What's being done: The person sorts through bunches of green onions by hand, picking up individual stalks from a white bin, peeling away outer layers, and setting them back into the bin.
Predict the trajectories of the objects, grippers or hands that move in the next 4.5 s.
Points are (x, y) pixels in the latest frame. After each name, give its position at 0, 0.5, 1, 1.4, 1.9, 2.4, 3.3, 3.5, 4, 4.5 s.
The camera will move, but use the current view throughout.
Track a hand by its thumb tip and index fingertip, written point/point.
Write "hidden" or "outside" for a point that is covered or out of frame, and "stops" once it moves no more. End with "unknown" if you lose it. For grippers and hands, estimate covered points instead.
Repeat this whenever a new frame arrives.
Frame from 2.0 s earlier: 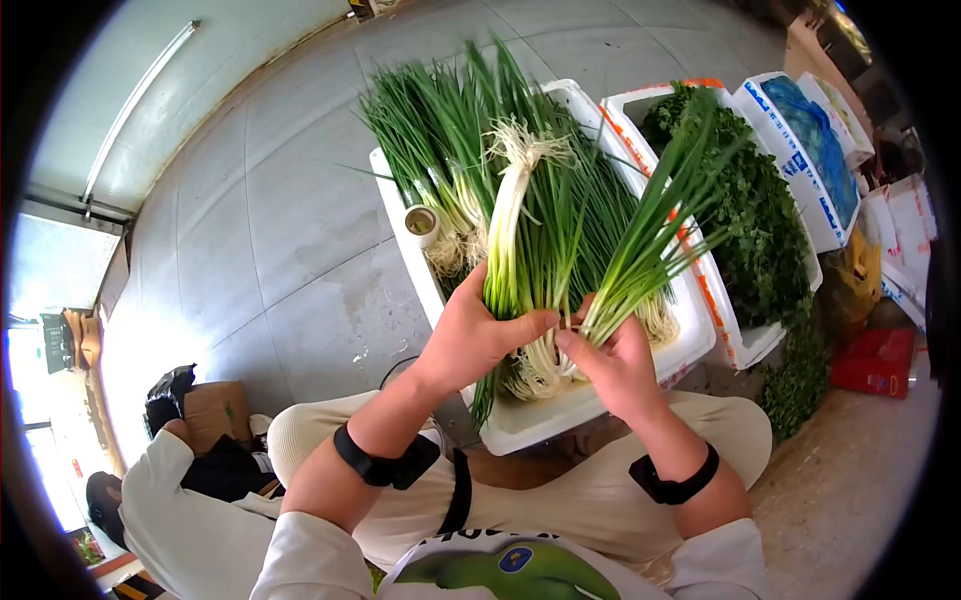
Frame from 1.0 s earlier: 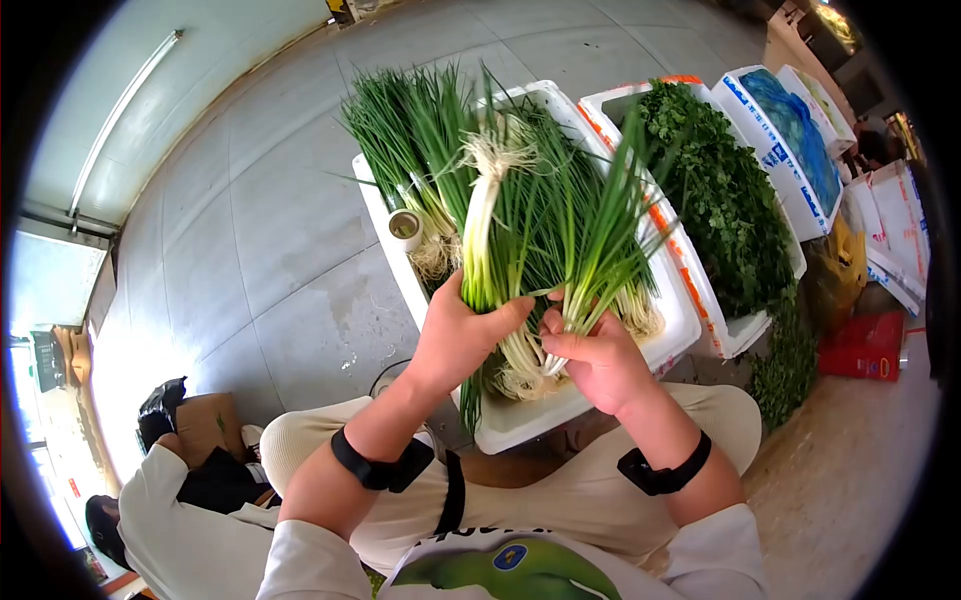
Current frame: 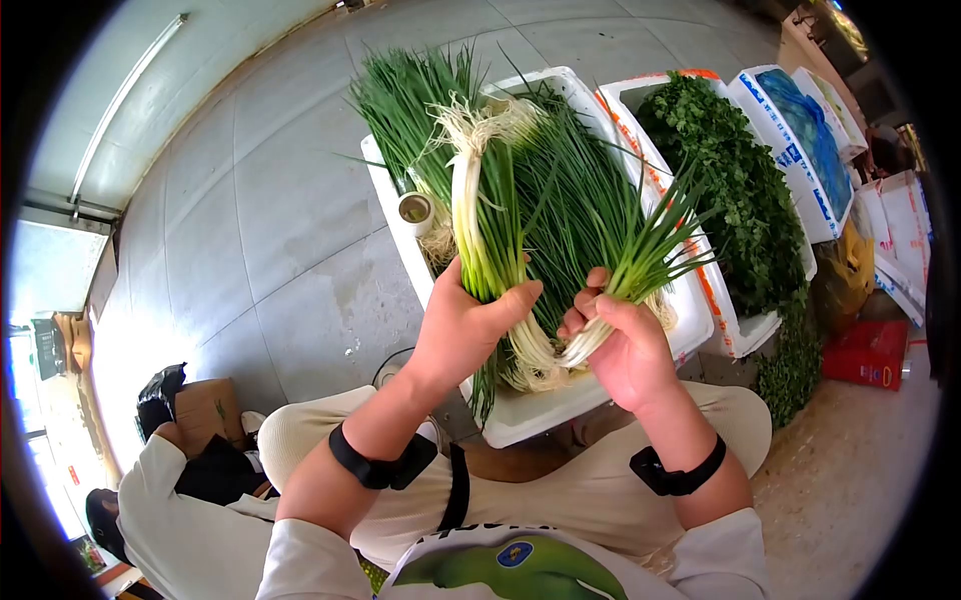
thick bunch of green onions with long white stems: (471, 252) (423, 223) (430, 174) (595, 208) (610, 229) (535, 219) (529, 341) (508, 324) (410, 298) (414, 298)
leafy bunch of green onions: (628, 285) (708, 286) (729, 288) (710, 273) (720, 274) (668, 256) (576, 237) stops
loose bunch of green onions: (508, 282) (479, 256) (512, 210) (641, 262) (634, 266) (672, 296) hidden hidden hidden hidden
small bunch of thin green onions: hidden hidden hidden hidden hidden hidden hidden hidden (475, 297) (503, 300)
left hand: (535, 284)/(520, 257) (484, 227)/(488, 232) (494, 190)/(496, 199) (640, 239)/(623, 243) (636, 255)/(615, 261) (594, 249)/(581, 237) (523, 367)/(517, 321) (506, 348)/(492, 323) (469, 338)/(461, 315) (472, 320)/(475, 299)
right hand: (598, 296)/(595, 279) (720, 260)/(707, 299) (787, 270)/(756, 288) (800, 278)/(768, 313) (800, 278)/(760, 311) (751, 259)/(706, 312) (545, 330)/(557, 329) (556, 326)/(555, 306) (515, 350)/(529, 321) (505, 306)/(506, 292)

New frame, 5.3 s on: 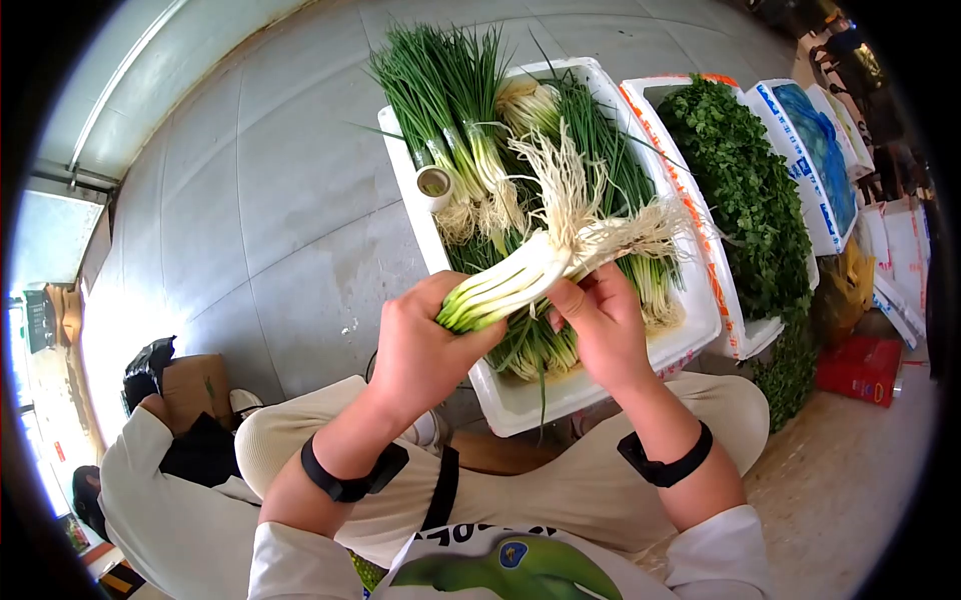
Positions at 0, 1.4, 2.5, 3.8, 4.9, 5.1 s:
thick bunch of green onions with long white stems: (478, 300) (434, 280) (320, 260) (445, 268) (386, 239) (448, 253)
small bunch of thin green onions: (548, 292) (559, 292) (549, 304) (540, 309) (551, 312) (541, 334)
left hand: (496, 304)/(486, 288) (475, 309)/(465, 310) (411, 285)/(419, 284) (505, 280)/(501, 272) (434, 262)/(422, 258) (496, 284)/(486, 277)
right hand: (549, 277)/(548, 262) (565, 273)/(557, 260) (538, 306)/(542, 264) (543, 315)/(536, 249) (527, 300)/(535, 243) (500, 327)/(500, 270)

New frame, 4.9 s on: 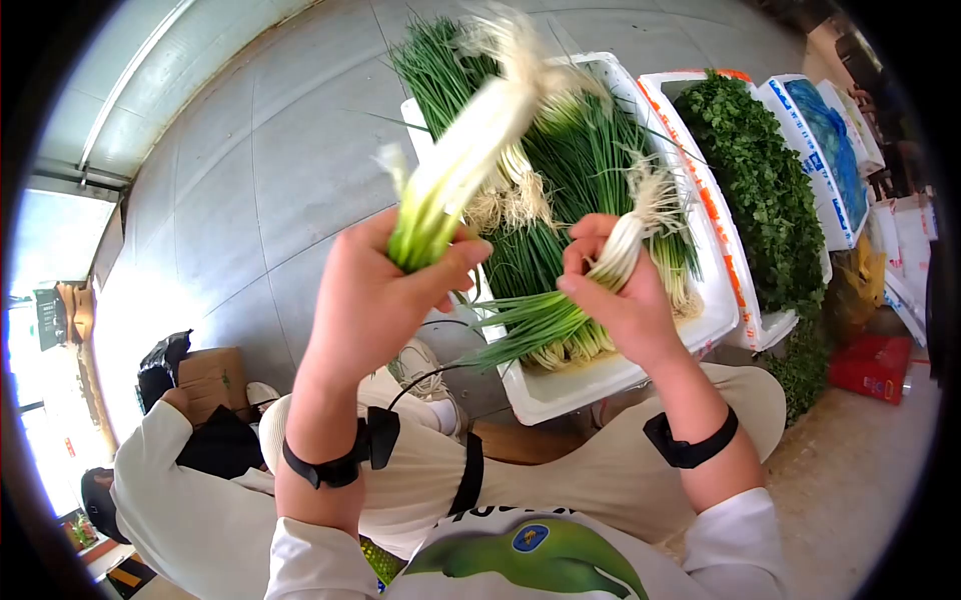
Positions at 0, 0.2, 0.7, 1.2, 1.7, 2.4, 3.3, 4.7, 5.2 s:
thick bunch of green onions with long white stems: (429, 222) (489, 237) (504, 226) (496, 236) (535, 265) (496, 240) (539, 273) (531, 269) (533, 265)
small bunch of thin green onions: (586, 295) (577, 317) (587, 315) (599, 307) (610, 302) (598, 290) (605, 283) (588, 295) (585, 301)
left hand: (478, 244)/(464, 242) (537, 266)/(525, 261) (564, 264)/(558, 233) (549, 260)/(536, 252) (562, 293)/(540, 278) (529, 253)/(528, 250) (561, 295)/(547, 290) (560, 283)/(555, 268) (560, 276)/(553, 268)
right hand: (563, 284)/(570, 229) (537, 310)/(536, 255) (546, 293)/(547, 287) (561, 275)/(562, 275) (584, 262)/(567, 250) (617, 287)/(586, 215) (621, 280)/(609, 204) (585, 271)/(587, 241) (576, 287)/(578, 251)

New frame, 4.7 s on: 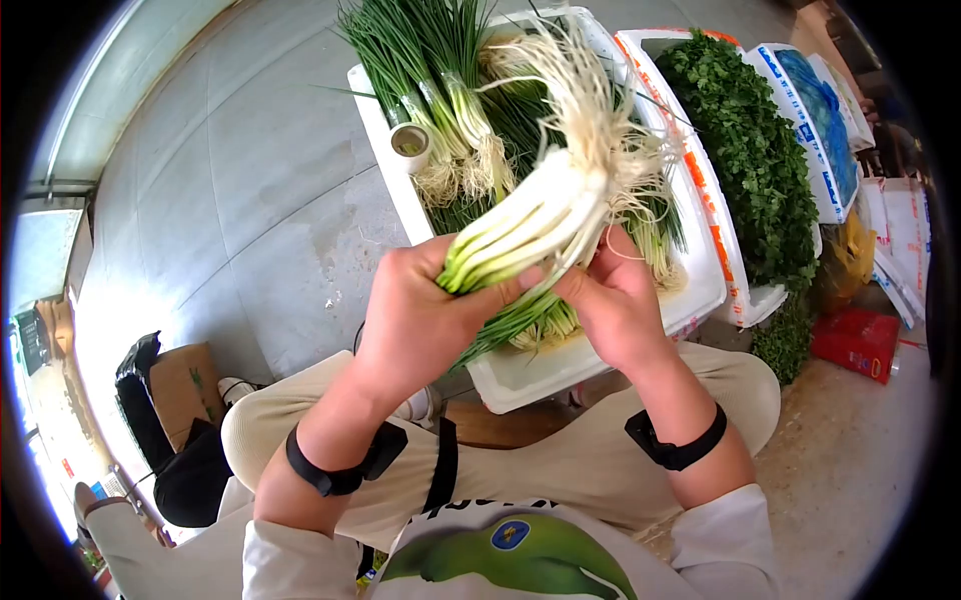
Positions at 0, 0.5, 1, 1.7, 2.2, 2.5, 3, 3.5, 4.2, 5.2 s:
thick bunch of green onions with long white stems: (485, 255) (487, 251) (485, 250) (391, 199) (317, 185) (379, 218) (435, 220) (491, 254) (460, 218) (459, 259)
small bunch of thin green onions: (556, 285) (552, 292) (548, 291) (531, 312) (529, 312) (538, 289) (520, 285) (514, 302) (516, 293) (523, 290)
curled strip of onion outer leaf: hidden hidden hidden (525, 67) (406, 74) (465, 123) (524, 145) (561, 179) hidden hidden
left hand: (521, 272)/(515, 252) (520, 263)/(513, 253) (513, 266)/(503, 254) (449, 201)/(440, 190) (406, 168)/(397, 160) (461, 215)/(452, 211) (505, 228)/(497, 217) (506, 251)/(508, 210) (484, 226)/(465, 213) (491, 261)/(481, 260)
right hand: (551, 257)/(554, 218) (541, 276)/(543, 231) (530, 282)/(543, 244) (523, 305)/(516, 256) (518, 303)/(516, 277) (549, 290)/(534, 243) (522, 285)/(536, 262) (500, 283)/(528, 264) (506, 284)/(527, 262) (544, 254)/(526, 254)

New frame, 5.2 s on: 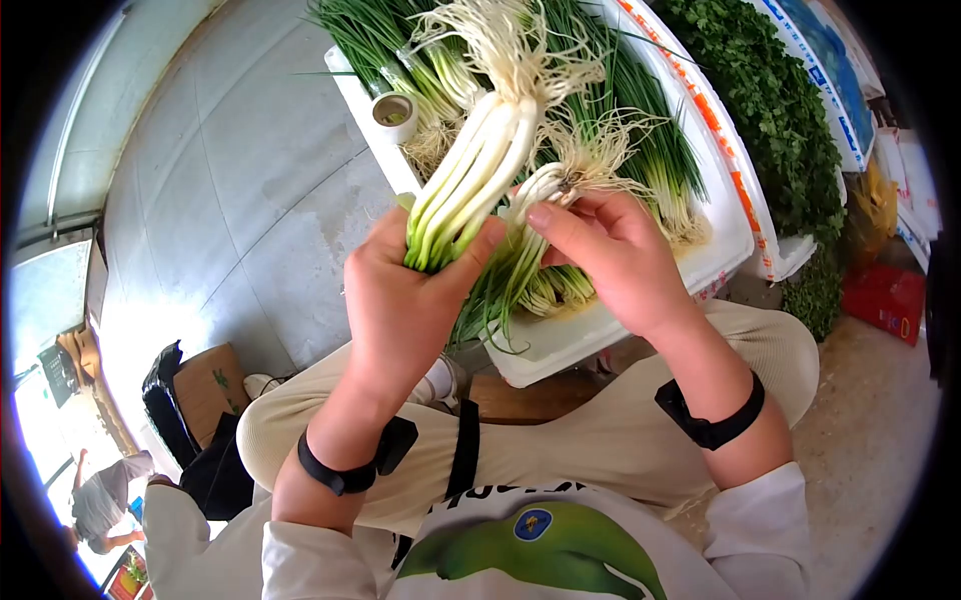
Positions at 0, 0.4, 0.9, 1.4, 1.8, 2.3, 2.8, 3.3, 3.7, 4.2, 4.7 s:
thick bunch of green onions with long white stems: (444, 225) (454, 231) (453, 231) (390, 197) (260, 203) (251, 207) (432, 197) (436, 189) (457, 198) (486, 214) (443, 201)
small bunch of thin green onions: (518, 252) (516, 256) (518, 253) (513, 254) (532, 245) (561, 227) (547, 270) stops
curled strip of onion outer leaf: hidden hidden hidden hidden (288, 101) (302, 84) (415, 97) (518, 125) (537, 147) (549, 200) (547, 206)
left hand: (481, 223)/(471, 223) (491, 228)/(478, 222) (492, 215)/(480, 212) (451, 175)/(441, 182) (348, 166)/(354, 164) (344, 173)/(373, 199) (500, 229)/(491, 229) (518, 227)/(515, 236) (531, 251)/(508, 240) (556, 289)/(522, 246) (522, 220)/(475, 136)
right hand: (537, 208)/(520, 210) (532, 209)/(519, 213) (536, 197)/(521, 216) (522, 223)/(523, 225) (551, 194)/(541, 206) (583, 200)/(619, 220) (534, 262)/(542, 212) (556, 229)/(562, 218) (572, 213)/(559, 188) (565, 226)/(545, 210) (554, 251)/(556, 252)

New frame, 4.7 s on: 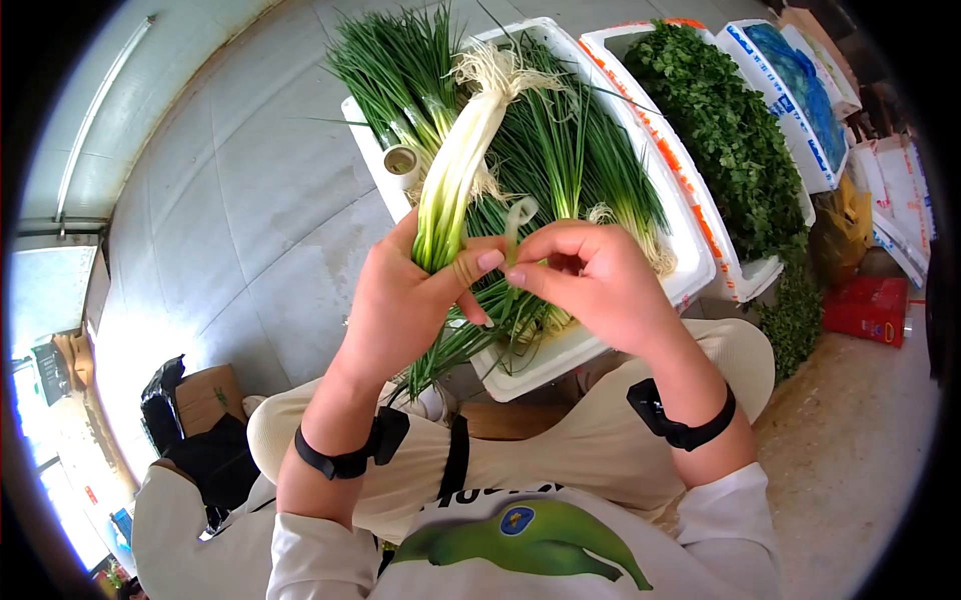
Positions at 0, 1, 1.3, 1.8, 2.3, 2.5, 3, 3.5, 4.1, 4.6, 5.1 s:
thick bunch of green onions with long white stems: (441, 232) (421, 228) (440, 228) (429, 224) (439, 231) (437, 231) (393, 230) (452, 263) (446, 285) (401, 237) (407, 252)
curled strip of onion outer leaf: (514, 237) (530, 200) (545, 204) (541, 218) (527, 218) (502, 206) (542, 252) hidden hidden (479, 311) (453, 300)
left hand: (494, 244)/(465, 188) (481, 236)/(472, 222) (496, 245)/(493, 237) (495, 242)/(497, 239) (500, 256)/(499, 258) (494, 254)/(491, 258) (455, 242)/(453, 241) (460, 291)/(440, 280) (481, 346)/(470, 328) (460, 272)/(450, 251) (448, 270)/(441, 260)
right hand: (518, 268)/(521, 270) (520, 235)/(506, 223) (523, 237)/(507, 224) (511, 243)/(505, 234) (510, 249)/(499, 244) (507, 254)/(492, 233) (460, 317)/(449, 278) (524, 273)/(517, 256) (502, 306)/(482, 295) (483, 271)/(475, 263) (453, 280)/(437, 282)

